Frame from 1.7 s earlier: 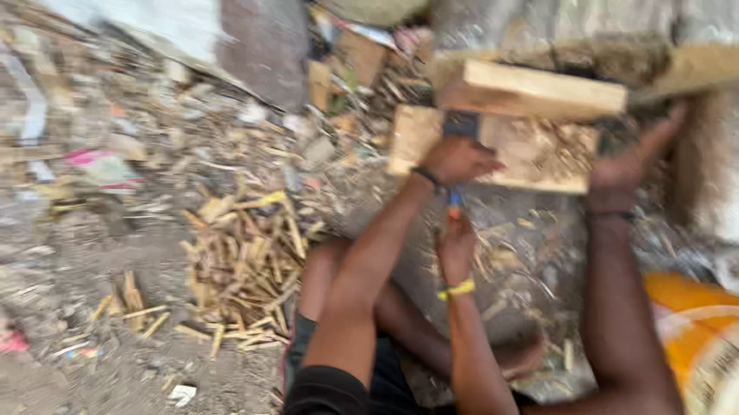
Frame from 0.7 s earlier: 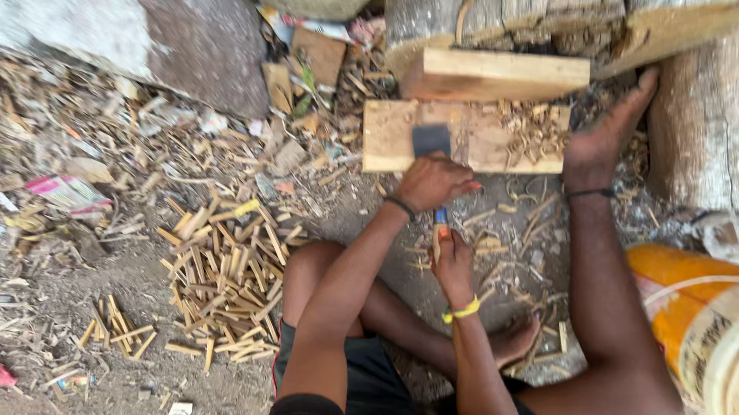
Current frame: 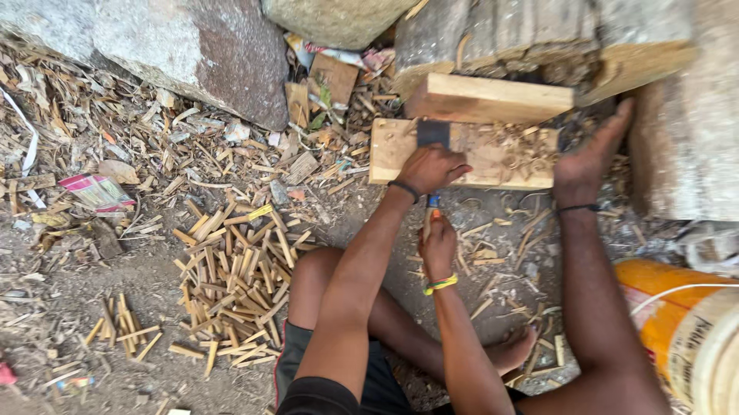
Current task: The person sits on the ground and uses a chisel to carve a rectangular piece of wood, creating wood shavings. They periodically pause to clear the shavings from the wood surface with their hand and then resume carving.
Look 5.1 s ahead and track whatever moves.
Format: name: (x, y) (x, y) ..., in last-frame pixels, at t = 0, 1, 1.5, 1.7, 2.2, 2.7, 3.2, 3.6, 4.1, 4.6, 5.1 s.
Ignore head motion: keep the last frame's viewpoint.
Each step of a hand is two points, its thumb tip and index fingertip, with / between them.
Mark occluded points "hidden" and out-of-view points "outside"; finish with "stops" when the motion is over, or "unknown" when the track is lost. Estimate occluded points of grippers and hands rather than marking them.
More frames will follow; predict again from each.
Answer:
wide-bladed chisel with wooden handle: (433, 184) (558, 249) (493, 298) (524, 304) (544, 345) (568, 337) (572, 352) (565, 359) (545, 340) (534, 345) (539, 310)
left hand: (470, 169)/(458, 167) (364, 204)/(360, 198) (151, 322)/(136, 326) (157, 339)/(121, 358) (227, 347)/(205, 347) (207, 284)/(201, 270) (212, 269)/(205, 265) (189, 291)/(169, 283) (197, 250)/(184, 245) (197, 266)/(194, 258) (442, 181)/(461, 173)
right hand: (577, 147)/(628, 102) (547, 286)/(535, 278) (503, 320)/(482, 325) (530, 330)/(507, 327) (540, 376)/(517, 357) (560, 347)/(538, 346) (559, 360)/(541, 361) (550, 369)/(535, 369) (530, 357)/(517, 355) (516, 357)/(506, 358) (514, 334)/(508, 338)

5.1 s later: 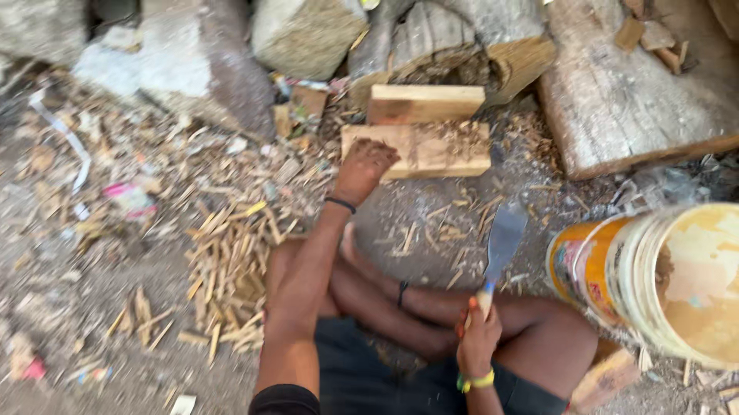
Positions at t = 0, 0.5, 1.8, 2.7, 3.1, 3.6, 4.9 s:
wide-bladed chisel with wooden handle: (493, 274) (470, 258) (427, 216) (418, 210) (416, 212) (410, 209) (425, 206)
left hand: (385, 164)/(398, 156) (401, 161)/(400, 146) (394, 167)/(386, 146) (453, 205)/(445, 197) (448, 204)/(437, 202) (443, 200)/(429, 202) (458, 195)/(451, 190)
right hand: (475, 300)/(472, 308) (458, 284)/(459, 295) (424, 240)/(423, 241) (429, 235)/(421, 247) (427, 237)/(419, 248) (413, 235)/(410, 247) (435, 232)/(428, 241)

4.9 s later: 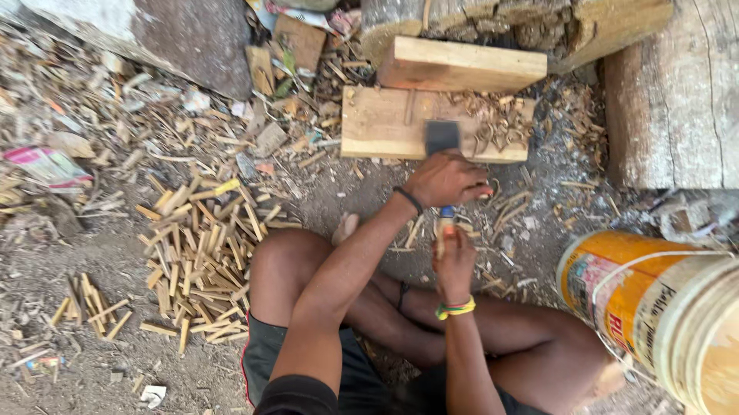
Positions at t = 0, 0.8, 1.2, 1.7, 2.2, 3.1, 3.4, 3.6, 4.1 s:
wide-bladed chisel with wooden handle: (446, 194) (433, 193) (427, 185) (431, 160) (427, 154) (451, 189) (452, 198) (437, 195) (430, 191)
left hand: (493, 193)/(484, 180) (471, 181)/(464, 174) (467, 175)/(455, 168) (473, 147)/(457, 144) (467, 136)/(456, 137) (414, 129)/(405, 108) (443, 135)/(423, 97) (483, 189)/(487, 149) (476, 180)/(458, 174)
right hand: (454, 227)/(442, 233) (440, 228)/(431, 233) (428, 221)/(421, 231) (427, 195)/(421, 205) (429, 188)/(418, 197) (452, 219)/(441, 224) (453, 228)/(442, 235) (443, 228)/(432, 234) (438, 226)/(426, 234)

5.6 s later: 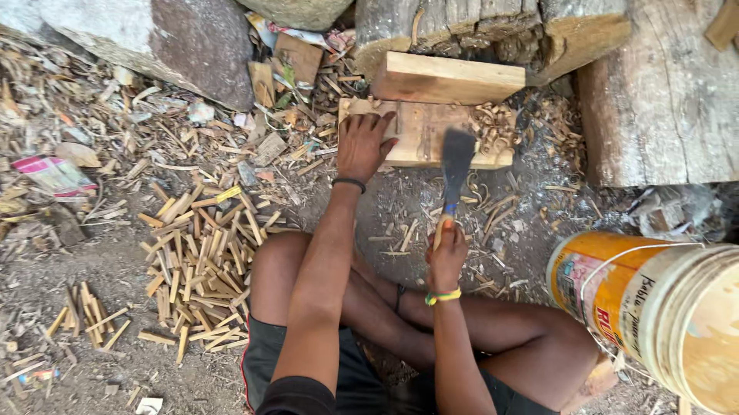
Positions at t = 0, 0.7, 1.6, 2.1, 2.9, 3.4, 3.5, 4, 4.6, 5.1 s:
wide-bladed chisel with wooden handle: (451, 196) (444, 207) (422, 197) (417, 188) (405, 166) (453, 204) (451, 210) (445, 204) (429, 199) (420, 194)
left hand: (394, 141)/(390, 113) (401, 144)/(390, 118) (456, 183)/(441, 182) (452, 179)/(440, 176) (445, 157)/(433, 156) (400, 142)/(389, 116) (403, 144)/(395, 117) (401, 138)/(390, 122) (465, 184)/(462, 155) (462, 182)/(447, 179)
right hand: (451, 222)/(439, 231) (447, 235)/(438, 242) (433, 229)/(423, 241) (421, 223)/(416, 238) (408, 197)/(400, 207) (453, 231)/(443, 240) (451, 234)/(442, 245) (448, 232)/(439, 242) (436, 227)/(426, 234) (427, 224)/(419, 235)

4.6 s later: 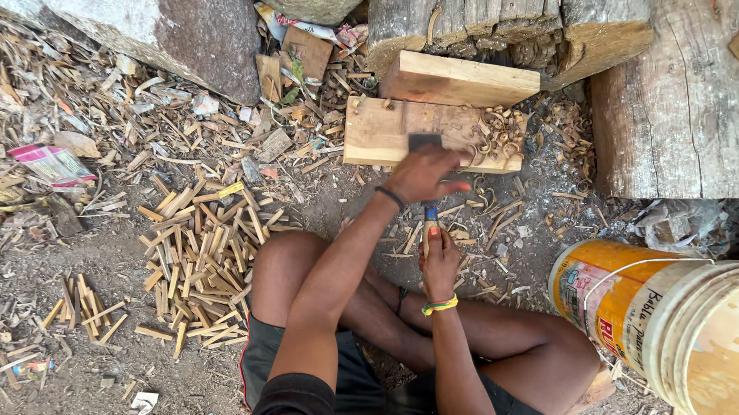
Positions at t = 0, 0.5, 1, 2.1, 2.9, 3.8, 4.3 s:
wide-bladed chisel with wooden handle: (430, 199) (421, 195) (420, 161) (543, 209) (473, 254) (467, 262) (467, 270)
small wooden stick: (404, 118) (404, 118) hidden hidden (181, 299) hidden hidden
left hand: (468, 187)/(466, 157) (465, 185)/(449, 180) (464, 153)/(446, 155) (405, 127)/(396, 119) (189, 291)/(180, 290) (166, 304)/(159, 302) (192, 265)/(181, 265)
right hand: (436, 229)/(425, 235) (426, 225)/(417, 236) (421, 196)/(413, 211) (534, 239)/(514, 236) (479, 273)/(466, 278) (475, 281)/(461, 282) (473, 287)/(459, 289)

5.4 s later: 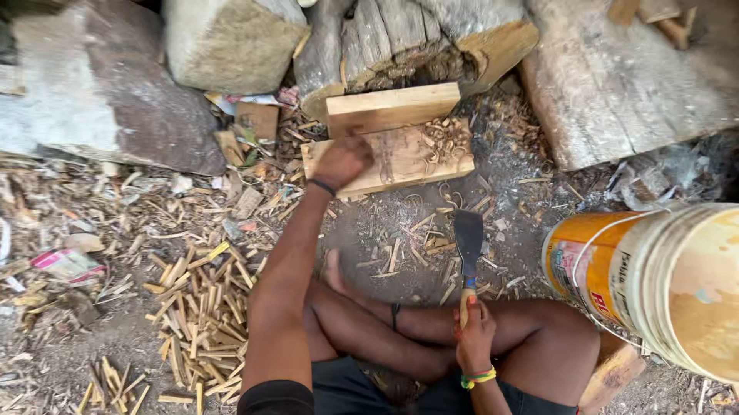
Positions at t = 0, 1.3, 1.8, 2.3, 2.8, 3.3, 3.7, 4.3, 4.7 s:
wide-bladed chisel with wooden handle: (469, 271) (448, 273) (446, 277) (443, 277) (427, 237) (388, 228) (389, 229) (386, 226) (379, 223)
left hand: (370, 150)/(368, 157) (358, 154)/(338, 149) (356, 175)/(352, 158) (362, 175)/(352, 147) (366, 181)/(348, 148) (426, 226)/(423, 205) (422, 226)/(407, 217) (416, 217)/(404, 210) (414, 214)/(398, 208)
right hand: (474, 298)/(463, 306) (452, 300)/(444, 306) (451, 303)/(443, 311) (450, 304)/(442, 311) (431, 265)/(424, 274) (402, 257)/(396, 268) (402, 257)/(397, 271) (399, 259)/(395, 272) (386, 253)/(383, 268)

